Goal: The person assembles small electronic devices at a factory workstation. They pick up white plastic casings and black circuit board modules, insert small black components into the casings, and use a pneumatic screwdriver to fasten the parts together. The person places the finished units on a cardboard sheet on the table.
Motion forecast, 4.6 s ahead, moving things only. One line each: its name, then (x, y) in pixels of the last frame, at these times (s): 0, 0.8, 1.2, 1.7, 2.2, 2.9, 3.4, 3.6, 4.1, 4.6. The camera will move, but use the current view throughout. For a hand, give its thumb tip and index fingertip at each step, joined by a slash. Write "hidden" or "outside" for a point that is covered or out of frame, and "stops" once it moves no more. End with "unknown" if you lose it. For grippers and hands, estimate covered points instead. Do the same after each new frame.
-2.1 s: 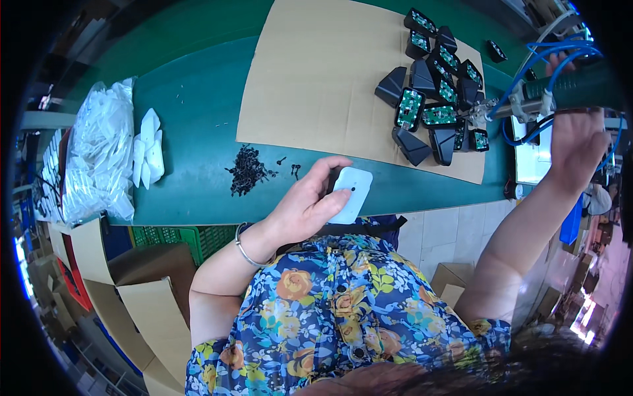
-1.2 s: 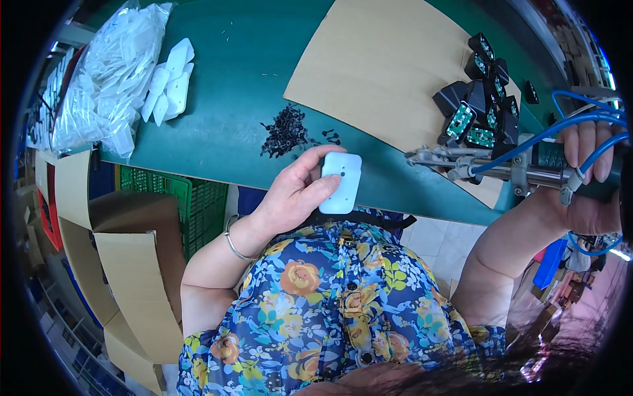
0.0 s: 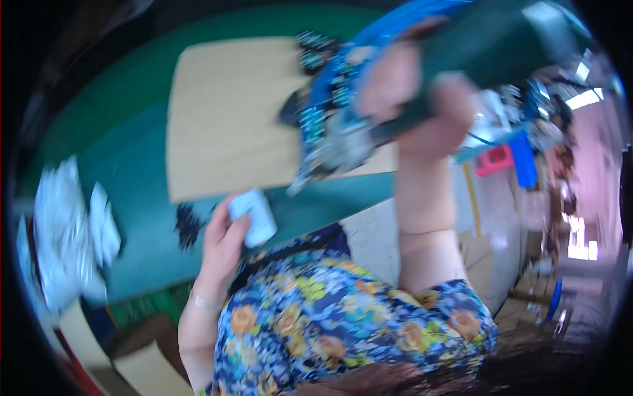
black device with white cover: (252, 218) (249, 198) (229, 153) (216, 157) (213, 156) stops
green pneumatic screwdriver: (435, 84) (396, 115) (401, 101) (398, 99) (371, 2) (224, 9) (207, 11) (209, 11) (221, 15) outside
left hand: (246, 216)/(246, 194) (240, 197)/(236, 176) (226, 153)/(221, 135) (205, 159)/(192, 140) (400, 71)/outside (242, 8)/(239, 7) (222, 8)/(221, 12) (223, 7)/(220, 7) (239, 13)/outside (310, 13)/outside
right hand: (449, 83)/(399, 45) (494, 98)/(437, 29) (489, 72)/(428, 11) (473, 67)/(412, 12) (434, 115)/(361, 12) (513, 104)/(515, 104) (505, 92)/(505, 94) (507, 90)/(507, 91) (536, 86)/(533, 86) (521, 140)/(517, 133)

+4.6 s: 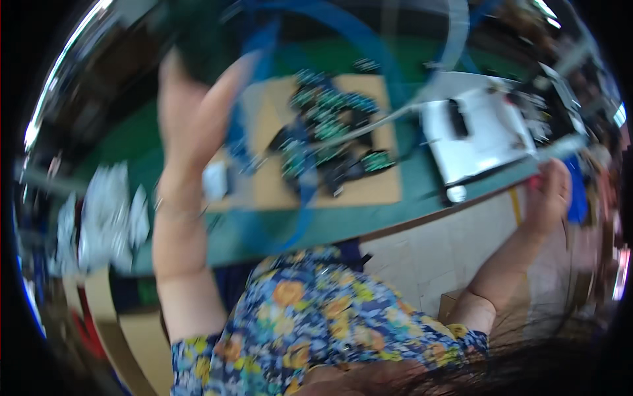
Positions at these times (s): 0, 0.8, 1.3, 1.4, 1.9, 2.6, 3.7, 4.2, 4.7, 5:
black device with white cover: (217, 181) hidden hidden hidden (230, 193) (264, 237) (237, 239) (251, 227) (248, 226) (236, 230)
green pneumatic screwdriver: (208, 59) (212, 93) (237, 84) (234, 90) (291, 119) (284, 159) (283, 154) (345, 165) (310, 182) (288, 175)
left hand: (244, 71)/(226, 51) (225, 80)/(193, 36) (247, 77)/(219, 32) (249, 89)/(230, 61) (231, 196)/(214, 170) (271, 237)/(275, 221) (245, 238)/(246, 221) (255, 224)/(261, 208) (252, 223)/(258, 208) (245, 230)/(244, 213)
right hand: (550, 164)/(546, 156) (239, 258)/(224, 209) (282, 269)/(283, 183) (254, 195)/(285, 104) (385, 117)/(263, 61) (345, 156)/(259, 73) (309, 108)/(257, 112) (338, 148)/(351, 134) (335, 153)/(294, 146) (320, 170)/(265, 167)

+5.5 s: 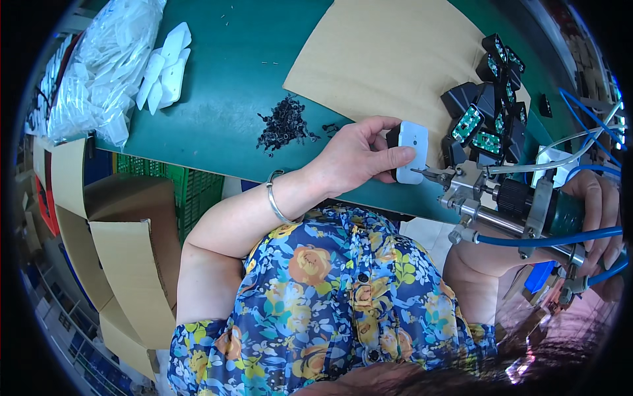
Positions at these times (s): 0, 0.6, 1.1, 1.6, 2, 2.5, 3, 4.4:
black device with white cover: (409, 152) (369, 72) (372, 48) stops
green pneumatic screwdriver: (559, 211) (614, 205) (610, 202) (610, 212) (613, 199) (596, 181) (613, 155) hidden
left hand: (411, 153)/(405, 130) (366, 78)/(369, 46) (339, 34)/(326, 4) (343, 189)/(350, 173) (343, 185)/(346, 169) (356, 200)/(364, 183) (340, 179)/(349, 166) (342, 169)/(352, 163)
right hand: (581, 255)/(578, 218) (595, 220)/(605, 160) (596, 192)/(592, 143) (595, 206)/(591, 156) (589, 184)/(592, 153) (616, 200)/(615, 139) (594, 136)/(590, 103) (268, 362)/(233, 382)

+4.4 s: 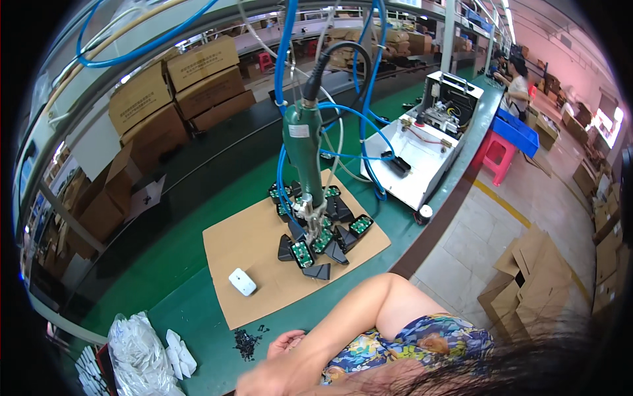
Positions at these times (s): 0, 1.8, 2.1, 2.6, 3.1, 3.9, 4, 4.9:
left hand: (296, 339)/(299, 332) (301, 360)/(304, 353) (307, 351)/(312, 339) (306, 344)/(309, 331) (307, 335)/(308, 322) (303, 338)/(303, 324) (303, 338)/(303, 324) (309, 337)/(309, 323)
right hand: outside outside outside (458, 123)/(458, 122) (434, 115)/(435, 114) (435, 111)/(436, 109) stops

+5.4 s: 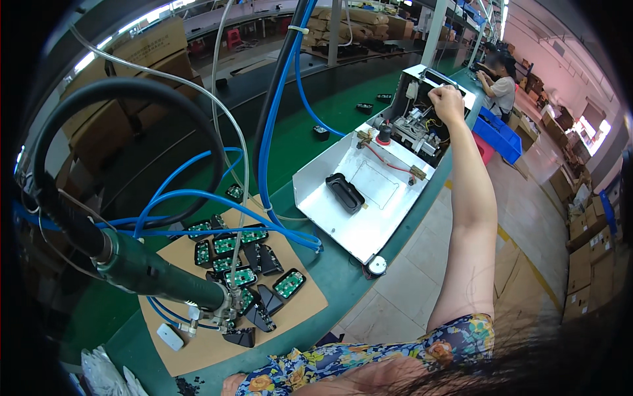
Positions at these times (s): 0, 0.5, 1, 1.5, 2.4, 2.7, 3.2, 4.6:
black circuit board module: hidden hidden hidden hidden hidden hidden (159, 260) (178, 230)
left hand: (252, 383)/(250, 368) (252, 387)/(249, 372) (252, 388)/(248, 372) (250, 389)/(247, 374) (253, 382)/(250, 371) (257, 387)/(258, 378) (261, 384)/(258, 377) (176, 229)/(175, 225)
right hand: (429, 96)/(431, 96) (422, 123)/(423, 121) (423, 118)/(425, 117) (426, 113)/(429, 112) (424, 106)/(426, 107) (410, 268)/(401, 271) (276, 373)/(285, 375) (122, 335)/(115, 320)

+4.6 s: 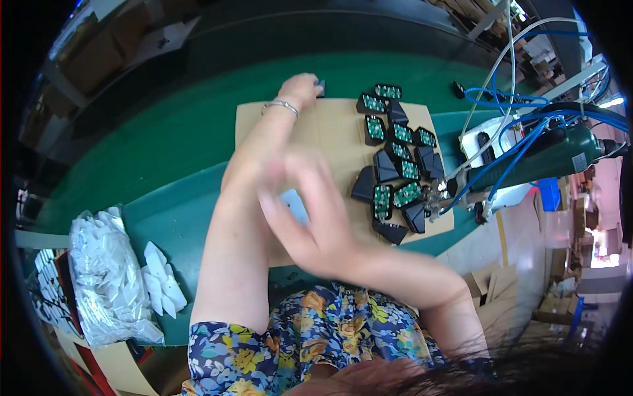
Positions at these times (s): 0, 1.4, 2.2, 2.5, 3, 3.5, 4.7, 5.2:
black device with white cover: (293, 208) (293, 208) (293, 208) (293, 208) (295, 194) (285, 206) (310, 260) (342, 242)
green pneumatic screwdriver: (529, 165) (529, 165) (529, 165) (531, 172) (492, 250) (494, 192) (470, 286) (455, 290)
black circuit board module: (318, 89) (292, 158) (307, 155) (296, 153) stops
black circuit board module: (388, 92) (335, 126) (330, 138) stops
left hand: (319, 87)/(314, 83) (262, 161)/(255, 142) (318, 171)/(310, 146) (281, 200)/(266, 170) (295, 201)/(275, 180) (287, 208)/(279, 187) (310, 265)/(303, 241) (342, 249)/(337, 229)
right hand: (266, 194)/(271, 163) (317, 107)/(337, 96) (506, 278)/(512, 262) (546, 178)/(520, 126) (532, 205)/(504, 152) (477, 240)/(465, 195) (527, 226)/(504, 192) (549, 248)/(525, 192)

